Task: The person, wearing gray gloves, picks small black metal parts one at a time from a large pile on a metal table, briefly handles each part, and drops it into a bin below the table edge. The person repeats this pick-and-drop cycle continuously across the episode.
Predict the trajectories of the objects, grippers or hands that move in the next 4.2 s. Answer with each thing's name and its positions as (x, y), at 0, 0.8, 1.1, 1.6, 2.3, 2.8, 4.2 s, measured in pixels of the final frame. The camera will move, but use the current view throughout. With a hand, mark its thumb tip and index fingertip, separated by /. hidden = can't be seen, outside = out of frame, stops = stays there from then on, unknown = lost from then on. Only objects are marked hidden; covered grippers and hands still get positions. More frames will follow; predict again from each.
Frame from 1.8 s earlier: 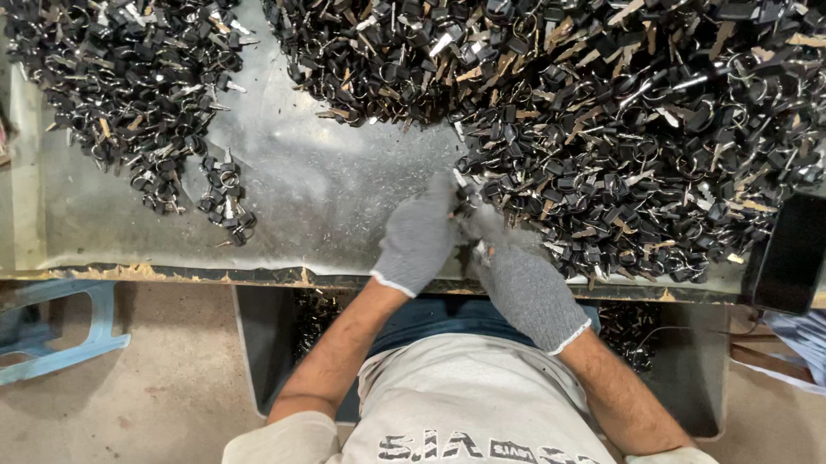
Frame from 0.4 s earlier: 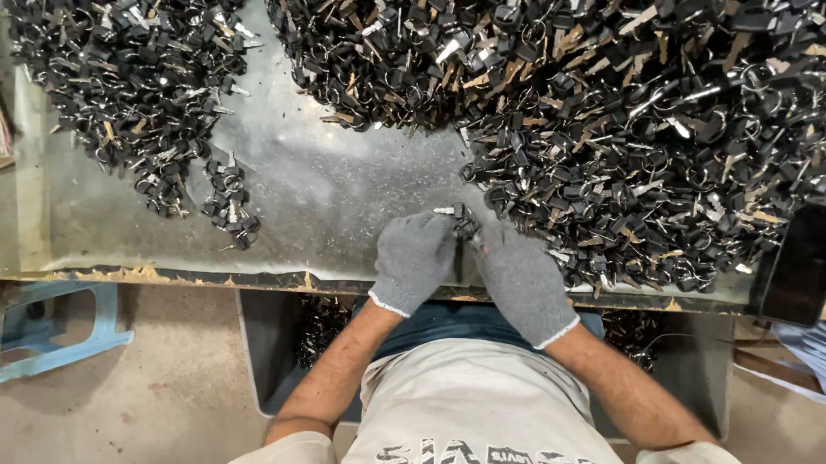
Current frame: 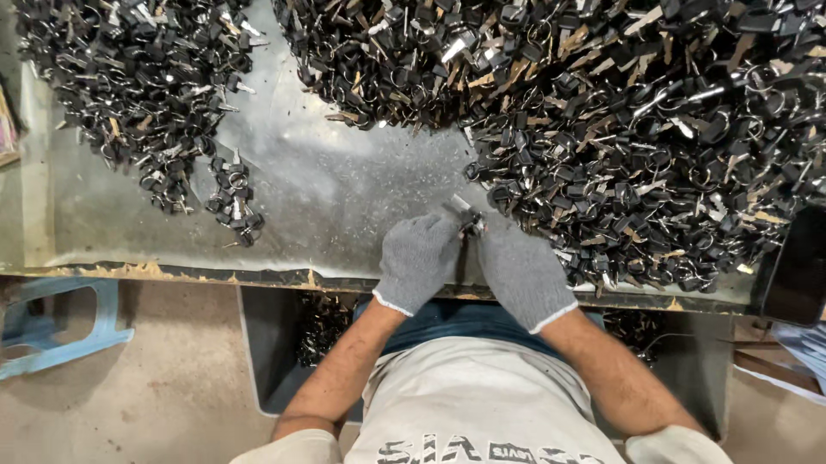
black-headed keys on a ring: (469, 218) (477, 237) (456, 228) (462, 222) (460, 210) (464, 213) (465, 217)
left hand: (457, 238)/(454, 227) (461, 235)/(473, 218) (446, 231)/(438, 201) (446, 237)/(450, 219) (452, 229)/(454, 220) (449, 230)/(457, 215) (446, 234)/(444, 221)
right hand: (486, 234)/(498, 230) (483, 265)/(493, 236) (472, 248)/(484, 238) (464, 254)/(478, 235) (487, 244)/(489, 226) (478, 241)/(484, 230) (485, 256)/(482, 237)

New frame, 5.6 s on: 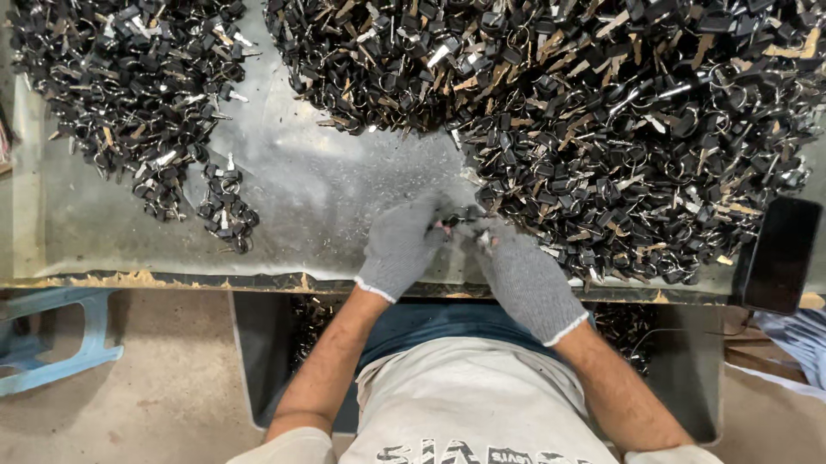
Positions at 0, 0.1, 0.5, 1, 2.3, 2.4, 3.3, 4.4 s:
black-headed keys on a ring: (461, 217) (456, 218) (457, 221) (450, 213) (460, 207) (457, 209) (423, 250) hidden
left hand: (443, 233)/(444, 204) (437, 236)/(437, 213) (437, 238)/(440, 221) (435, 237)/(437, 198) (434, 241)/(447, 220) (435, 239)/(442, 215) (433, 237)/(431, 236) (458, 232)/(467, 214)
right hand: (484, 256)/(501, 249) (474, 254)/(481, 225) (464, 249)/(471, 235) (473, 247)/(467, 217) (471, 243)/(476, 226) (447, 252)/(459, 245) (473, 255)/(484, 242) (478, 255)/(488, 242)

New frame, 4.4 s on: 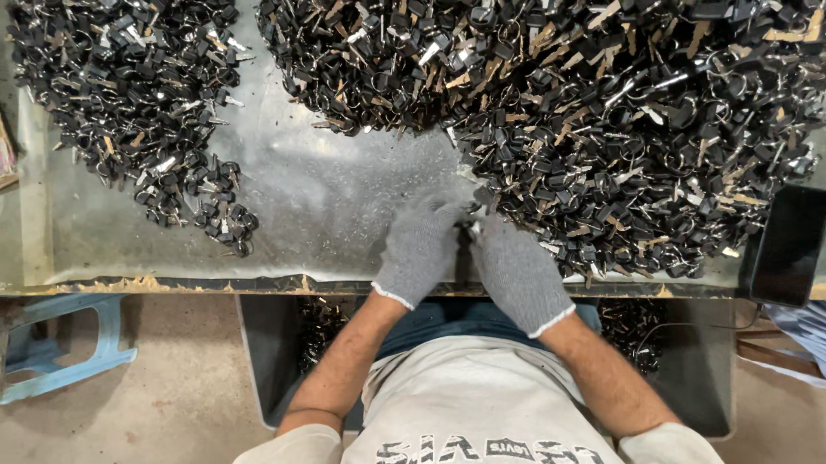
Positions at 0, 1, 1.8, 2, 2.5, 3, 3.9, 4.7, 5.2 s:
black-headed keys on a ring: (470, 219) (462, 216) (458, 211) (457, 214) (462, 226) (460, 225) (460, 221) (458, 229) (338, 197)
left hand: (458, 229)/(466, 212) (443, 236)/(447, 216) (439, 241)/(444, 217) (442, 244)/(439, 217) (435, 244)/(445, 230) (443, 247)/(442, 229) (442, 237)/(446, 220) (444, 248)/(441, 240) (415, 211)/(419, 210)
right hand: (479, 253)/(489, 239) (478, 238)/(488, 232) (451, 250)/(455, 243) (472, 242)/(482, 238) (466, 253)/(476, 253) (475, 247)/(479, 232) (473, 249)/(489, 236) (476, 252)/(481, 244) (479, 257)/(490, 219)

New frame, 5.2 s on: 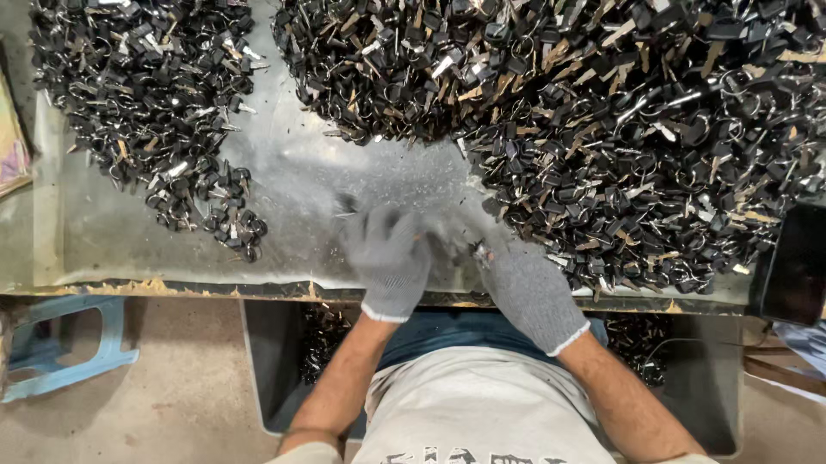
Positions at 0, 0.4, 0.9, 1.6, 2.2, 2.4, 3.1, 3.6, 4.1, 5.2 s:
black-headed keys on a ring: hidden hidden (459, 227) (466, 226) (463, 225) (468, 220) (460, 213) (470, 229) (464, 231) (470, 242)
left hand: (423, 220)/(426, 220) (495, 196)/(488, 189) (446, 245)/(436, 225) (478, 238)/(460, 208) (453, 249)/(454, 229) (451, 250)/(456, 226) (450, 247)/(455, 227) (452, 245)/(455, 222) (445, 253)/(454, 229) (453, 252)/(448, 256)
right hand: (485, 267)/(496, 229) (482, 276)/(497, 264) (477, 265)/(488, 224) (488, 271)/(494, 253) (469, 262)/(482, 220) (497, 261)/(498, 209) (479, 264)/(483, 257) (479, 257)/(485, 250) (486, 259)/(487, 242) (496, 257)/(515, 248)

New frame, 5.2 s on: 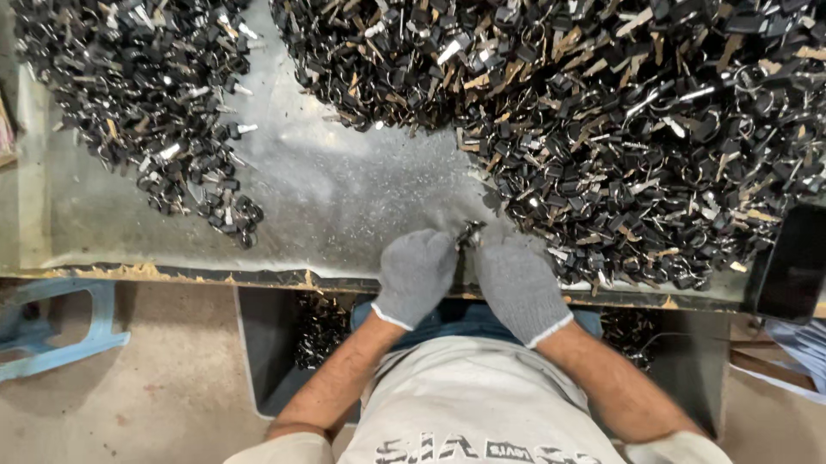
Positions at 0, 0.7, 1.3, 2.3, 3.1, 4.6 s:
black-headed keys on a ring: hidden hidden (470, 209) (458, 208) (466, 233) hidden
left hand: (452, 243)/(446, 247) (480, 224)/(494, 193) (447, 235)/(455, 214) (447, 242)/(446, 218) (460, 221)/(467, 206) (449, 186)/(447, 160)
right hand: (494, 249)/(514, 240) (475, 261)/(491, 226) (485, 241)/(491, 233) (471, 239)/(484, 222) (449, 274)/(462, 259) (475, 257)/(492, 218)

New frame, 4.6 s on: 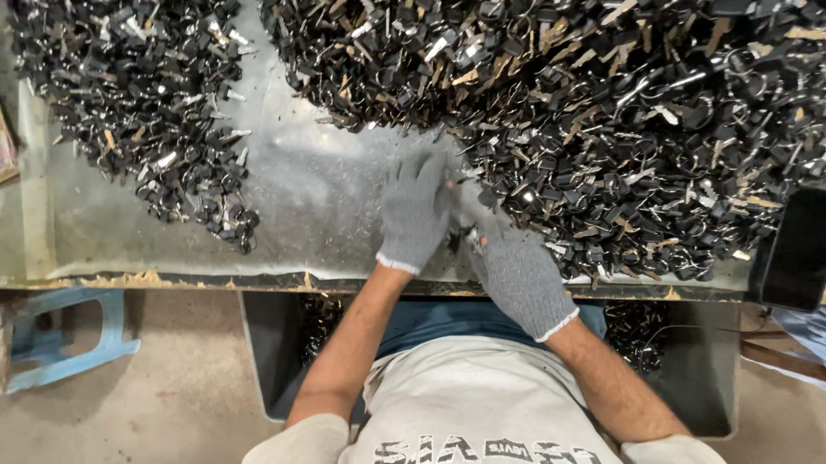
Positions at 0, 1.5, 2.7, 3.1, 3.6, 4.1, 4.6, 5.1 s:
left hand: (445, 184)/(442, 158) (461, 261)/(452, 242) (454, 233)/(453, 215) (451, 234)/(453, 209) (447, 238)/(457, 214) (444, 242)/(446, 223) stops
right hand: (475, 254)/(491, 214) (478, 253)/(493, 241) (479, 237)/(494, 230) (472, 240)/(485, 228) (471, 252)/(480, 240) (483, 256)/(496, 234) (462, 262)/(471, 249) (483, 239)/(490, 217)

